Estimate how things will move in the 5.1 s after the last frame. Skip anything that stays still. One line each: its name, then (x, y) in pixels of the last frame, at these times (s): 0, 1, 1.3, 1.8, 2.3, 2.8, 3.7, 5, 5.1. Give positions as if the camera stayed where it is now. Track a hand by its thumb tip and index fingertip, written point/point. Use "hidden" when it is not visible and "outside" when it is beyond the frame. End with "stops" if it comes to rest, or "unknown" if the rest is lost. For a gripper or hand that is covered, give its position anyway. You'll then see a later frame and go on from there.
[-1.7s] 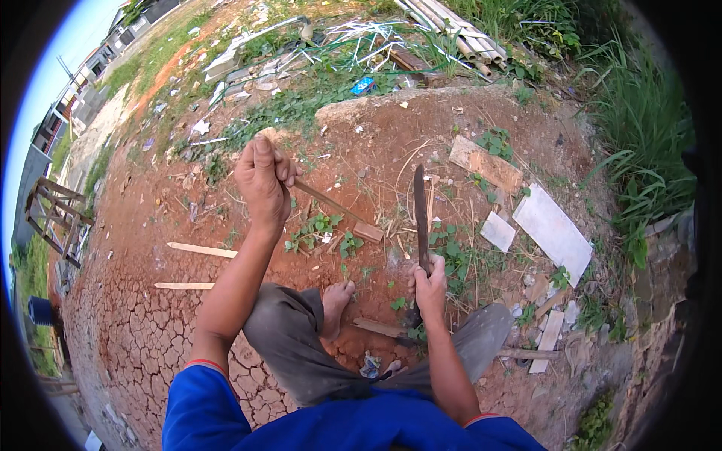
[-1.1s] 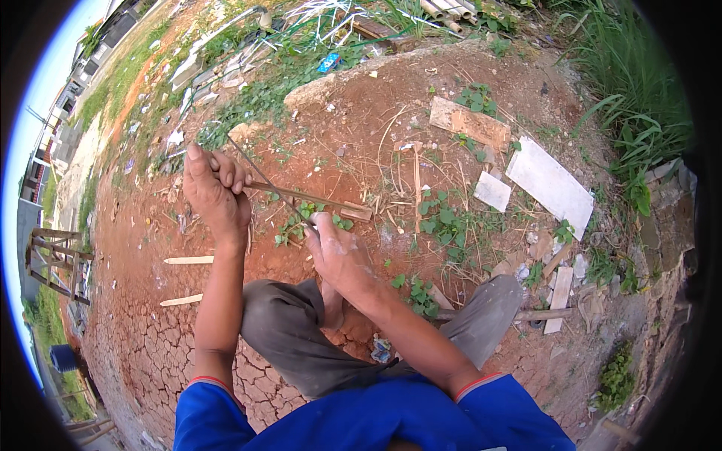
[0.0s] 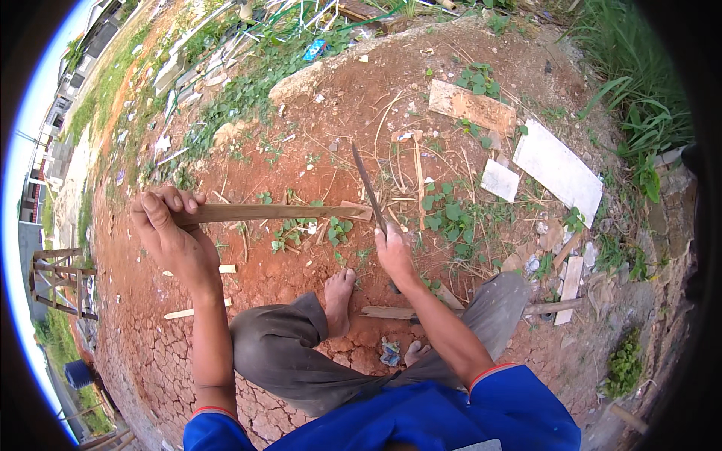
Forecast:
machete with black curved handle: (371, 197) (296, 225) (344, 238) (351, 233) (382, 230) (360, 221) (428, 230) (539, 255) (545, 274)
short pale bamboo strip: (265, 212) (257, 224) (255, 224) (266, 221) (257, 216) (267, 235) (231, 233) (202, 247) (202, 247)
left hand: (139, 202)/(160, 202) (145, 205)/(146, 190) (141, 209)/(143, 195) (141, 213)/(145, 193) (131, 201)/(158, 208) (138, 235)/(163, 261) (114, 254)/(167, 281) (412, 319)/(417, 297) (401, 324)/(411, 303)
right hand: (378, 234)/(383, 233) (338, 248)/(341, 242) (359, 246)/(363, 243) (366, 244)/(370, 239) (383, 245)/(389, 245) (377, 247)/(383, 244) (424, 247)/(425, 248) (526, 260)/(533, 256) (536, 272)/(542, 271)

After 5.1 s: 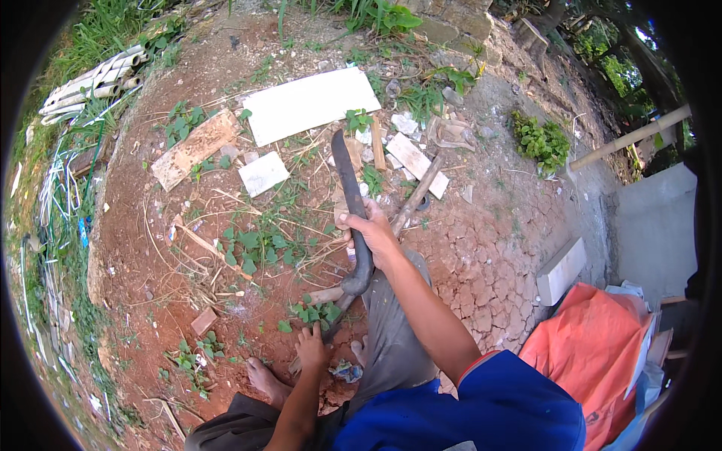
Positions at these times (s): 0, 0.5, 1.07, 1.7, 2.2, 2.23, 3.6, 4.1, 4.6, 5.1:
machete with black curved handle: (354, 203) (432, 182) (278, 195) (217, 249) (265, 296) (264, 296) (210, 290) (206, 289) (128, 237) (229, 301)
long bamboo slat painted red on one side: (400, 221) (335, 261) (161, 181) hidden (37, 305) (35, 311) hidden hidden (83, 419) (82, 411)
left hand: (331, 345)/(316, 326) (278, 323)/(280, 315) (254, 328)/(251, 320) (138, 304)/(138, 257) (143, 297)/(182, 275) (139, 299)/(178, 276) (62, 377)/(69, 378) (74, 389)/(81, 385) (82, 422)/(80, 384) (82, 426)/(74, 387)
right hand: (342, 215)/(351, 203) (411, 180)/(420, 182) (278, 226)/(271, 195) (235, 295)/(229, 271) (272, 325)/(272, 313) (270, 325)/(270, 312) (240, 311)/(241, 286) (231, 310)/(235, 301) (181, 286)/(181, 257) (257, 332)/(262, 324)

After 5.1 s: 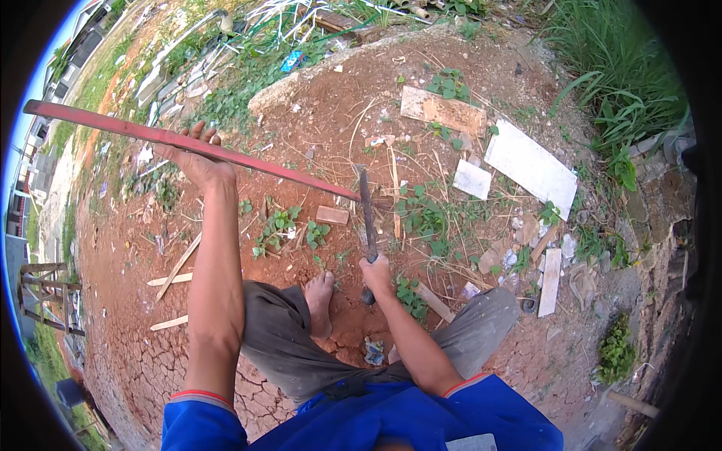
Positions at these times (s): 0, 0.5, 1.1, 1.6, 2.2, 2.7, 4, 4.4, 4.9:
machete with black curved handle: (369, 225) (538, 136) (356, 203) (348, 225) (356, 224) (313, 155) (361, 126) (349, 213) (343, 213)
long bamboo slat painted red on one side: (209, 150) (210, 155) (199, 194) (263, 277) (253, 276) (257, 269) (263, 282) (264, 282) (254, 280)
left hand: (153, 154)/(187, 129) (141, 158)/(188, 142) (121, 188)/(141, 190) (212, 295)/(224, 293) (210, 286)/(221, 285) (210, 280)/(220, 280) (218, 296)/(226, 294) (223, 302)/(230, 299) (217, 291)/(220, 294)
right hand: (362, 264)/(370, 263) (438, 161)/(458, 145) (363, 245)/(374, 230) (363, 253)/(372, 239) (364, 242)/(370, 228) (326, 204)/(329, 184) (343, 202)/(346, 186) (365, 241)/(369, 239) (358, 238)/(365, 222)

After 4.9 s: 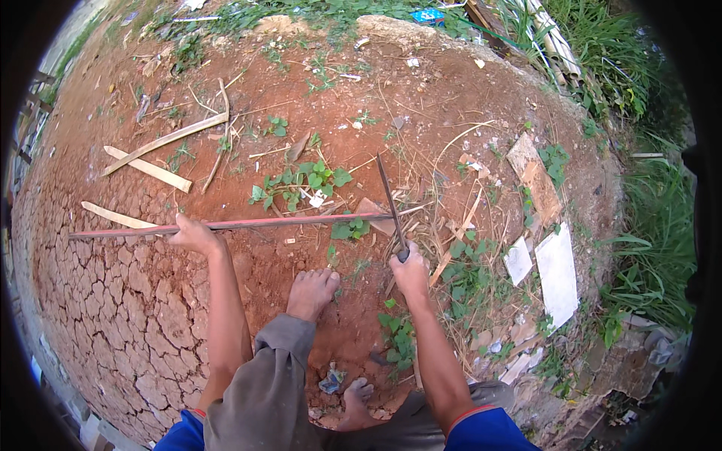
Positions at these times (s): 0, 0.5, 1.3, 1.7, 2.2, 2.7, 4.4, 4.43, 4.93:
machete with black curved handle: (393, 214) (400, 235) (394, 202) (397, 229) (418, 200) (389, 232) (452, 307) (453, 309) (463, 328)
long bamboo slat painted red on one side: (231, 224) (233, 221) (222, 228) (223, 227) (228, 229) (219, 232) hidden hidden (67, 208)
left hand: (178, 215)/(179, 219) (173, 203)/(170, 218) (160, 211)/(162, 222) (167, 211)/(166, 219) (175, 219)/(178, 224) (180, 219)/(184, 225) unknown
right hand: (394, 256)/(409, 241) (394, 261)/(403, 251) (400, 257)/(411, 242) (393, 259)/(398, 252) (399, 259)/(406, 250) (391, 270)/(399, 265) (437, 320)/(436, 324) (438, 319)/(436, 324) (455, 335)/(446, 328)

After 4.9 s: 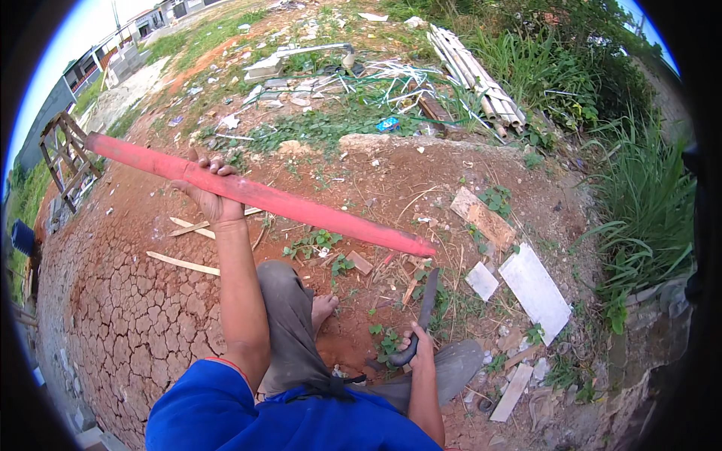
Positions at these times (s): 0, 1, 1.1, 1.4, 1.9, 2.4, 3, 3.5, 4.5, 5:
machete with black curved handle: (424, 318) (598, 240) (606, 242) (639, 267) (590, 199) (444, 306) (419, 318) (414, 319) (386, 299) (391, 308)
long bamboo slat painted red on one side: (248, 193) (325, 194) (321, 191) (351, 183) (290, 123) (284, 164) (300, 147) (310, 149) (283, 157) (285, 157)
left hand: (174, 187)/(194, 150) (269, 166)/(284, 167) (271, 163)/(290, 166) (310, 163)/(304, 171) (305, 133)/(313, 137) (257, 141)/(279, 149) (293, 143)/(308, 152) (308, 146)/(323, 159) (252, 120)/(270, 132) (253, 124)/(274, 133)
right hand: (417, 321)/(413, 322) (548, 270)/(573, 200) (552, 273)/(577, 208) (597, 276)/(620, 224) (552, 217)/(561, 182) (428, 323)/(436, 322) (405, 335)/(412, 334) (402, 335)/(411, 332) (379, 319)/(387, 315) (384, 327)/(389, 325)

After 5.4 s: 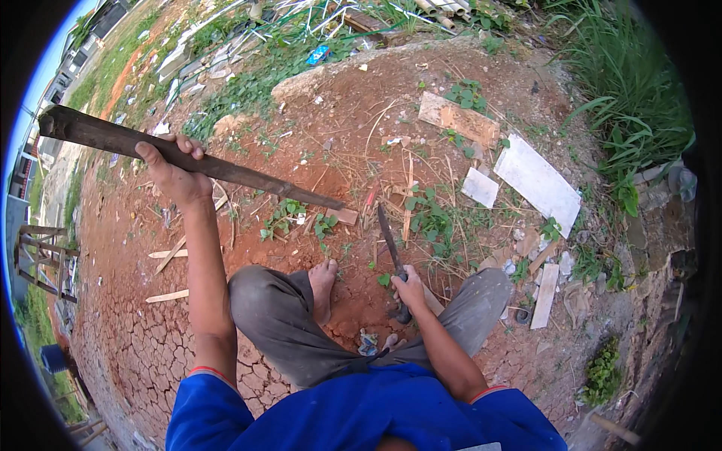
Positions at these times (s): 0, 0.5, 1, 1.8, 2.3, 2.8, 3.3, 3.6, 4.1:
machete with black curved handle: (393, 253) (384, 250) (373, 238) (342, 151) (345, 202) (359, 227) (361, 226) (360, 221) (348, 206)
long bamboo slat painted red on one side: (192, 159) (190, 166) (191, 162) (205, 159) (205, 148) (206, 153) (210, 159) (206, 168) (221, 165)
left hand: (137, 151)/(169, 140) (132, 153)/(164, 144) (135, 152)/(169, 140) (138, 136)/(168, 133) (146, 123)/(177, 124) (144, 129)/(173, 129) (144, 136)/(174, 134) (131, 149)/(163, 142) (139, 144)/(174, 135)
right hand: (393, 278)/(397, 272) (385, 276)/(391, 270) (375, 261)/(383, 252) (359, 204)/(369, 197) (358, 231)/(366, 225) (358, 247)/(362, 249) (363, 249)/(367, 247) (369, 251)/(376, 248) (361, 236)/(369, 231)

